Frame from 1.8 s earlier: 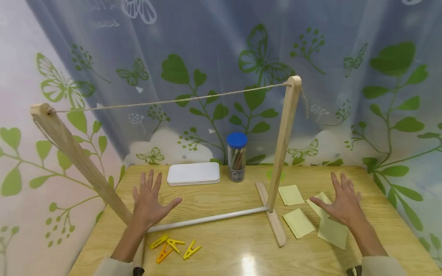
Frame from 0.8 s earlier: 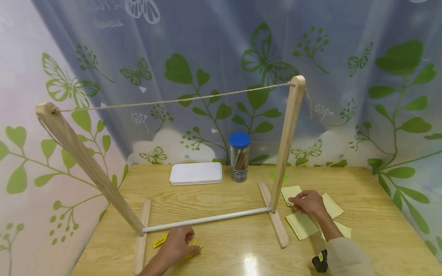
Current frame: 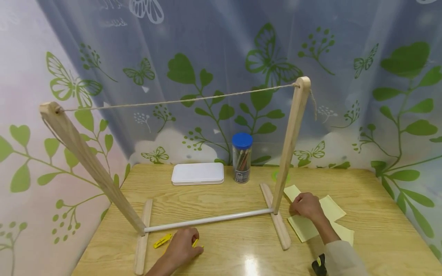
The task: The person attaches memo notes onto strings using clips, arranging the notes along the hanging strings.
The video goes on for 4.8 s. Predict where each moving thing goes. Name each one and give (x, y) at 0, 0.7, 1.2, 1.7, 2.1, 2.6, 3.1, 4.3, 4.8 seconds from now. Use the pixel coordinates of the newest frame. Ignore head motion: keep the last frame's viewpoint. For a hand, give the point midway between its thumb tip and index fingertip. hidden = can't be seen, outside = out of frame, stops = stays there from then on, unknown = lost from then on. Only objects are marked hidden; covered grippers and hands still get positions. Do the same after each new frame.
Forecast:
yellow memo note: (293, 193) (302, 193) (320, 193) (326, 192) (298, 178) (262, 161) (248, 142) (252, 121) (252, 121)
yellow clothespin: (195, 245) (196, 241) (199, 224) (203, 198) (209, 164) (226, 135) (246, 88) (253, 95) (254, 97)
left hand: (202, 240) (202, 238) (206, 220) (207, 188) (212, 159) (230, 131) (248, 83) (256, 86) (257, 89)
right hand: (291, 203) (304, 199) (324, 197) (327, 200) (303, 183) (274, 165) (259, 148) (262, 127) (262, 125)

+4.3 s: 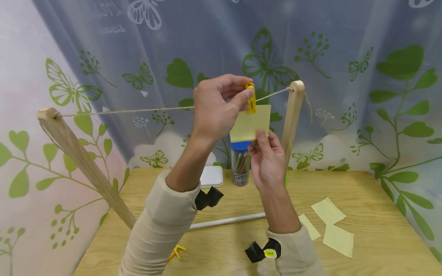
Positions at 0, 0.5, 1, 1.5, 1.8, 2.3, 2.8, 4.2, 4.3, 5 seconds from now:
yellow memo note: (328, 212) (328, 212) (328, 212) (328, 212) (328, 212) (328, 212) (327, 212) (327, 199) (329, 199) (306, 202)
yellow clothespin: (179, 250) (179, 250) (179, 250) (179, 250) (179, 250) (179, 250) (177, 250) (184, 241) (185, 240) (189, 211)
left hand: (252, 90) (253, 92) (241, 90) (215, 159) (206, 194) (190, 231) (185, 248) (192, 236) (193, 234) (196, 208)
right hand: (259, 130) (259, 128) (259, 129) (257, 167) (282, 190) (313, 200) (331, 199) (330, 203) (331, 203) (305, 209)

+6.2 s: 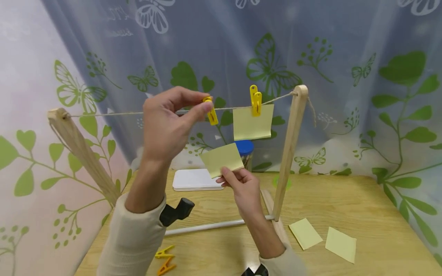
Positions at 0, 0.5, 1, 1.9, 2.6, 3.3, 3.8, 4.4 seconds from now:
yellow memo note: (222, 160) (212, 150) (212, 136) (213, 132) stops
left hand: (210, 105) (206, 95) (205, 103) (210, 104) (200, 104) (193, 203) (180, 233) (175, 245)
right hand: (222, 170) (213, 161) (212, 147) (211, 144) (215, 153) (277, 206) (302, 217) (303, 228)

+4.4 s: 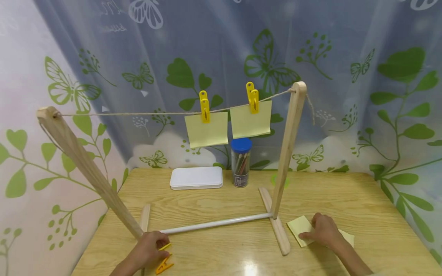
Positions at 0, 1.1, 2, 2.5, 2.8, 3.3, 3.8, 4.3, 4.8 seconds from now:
yellow memo note: (301, 230) (309, 226) (261, 217) (228, 203) (212, 197) (185, 180) (170, 161) (165, 147) (164, 138)
yellow clothespin: (164, 248) (165, 243) (167, 223) (168, 203) (163, 179) (156, 139) (146, 106) (153, 105) (156, 110)
left hand: (173, 244) (173, 240) (175, 219) (173, 194) (165, 173) (157, 133) (146, 97) (152, 93) (155, 101)
right hand: (301, 226) (308, 221) (260, 213) (233, 201) (217, 189) (194, 179) (185, 167) (182, 156) (179, 150)

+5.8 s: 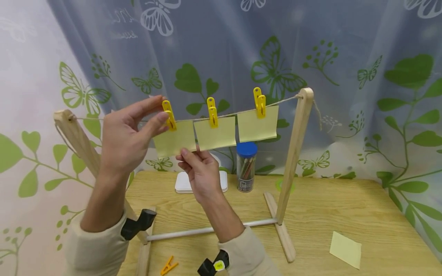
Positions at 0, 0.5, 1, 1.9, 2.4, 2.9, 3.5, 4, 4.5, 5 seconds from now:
yellow memo note: (345, 250) (345, 250) (345, 250) (345, 250) (345, 246) (347, 247) (346, 252) (314, 230) (263, 213) (207, 195)
orange clothespin: (168, 267) (168, 267) (168, 267) (168, 267) (174, 261) (175, 259) (174, 249) (175, 233) (160, 215) (134, 176)
left hand: (169, 108) (163, 112) (160, 172) (179, 247) (178, 260) (182, 257) (181, 245) (182, 228) (167, 207) (141, 174)
right hand: (188, 151) (189, 155) (220, 188) (322, 226) (341, 236) (345, 241) (346, 242) (320, 232) (270, 216) (216, 199)

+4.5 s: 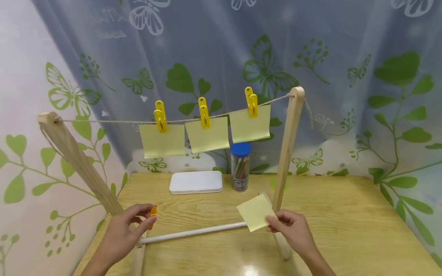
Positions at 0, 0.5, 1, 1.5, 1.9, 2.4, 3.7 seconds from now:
yellow memo note: (257, 212) (200, 197) (150, 180) (118, 166) (113, 153) (110, 145) (115, 144)
orange clothespin: (152, 218) (123, 179) (108, 136) (102, 113) (102, 116) (105, 121) (113, 121)
left hand: (161, 209) (131, 176) (113, 130) (108, 107) (109, 109) (113, 115) (108, 114)
right hand: (265, 215) (211, 200) (167, 183) (142, 173) (136, 164) (131, 160) (140, 165)

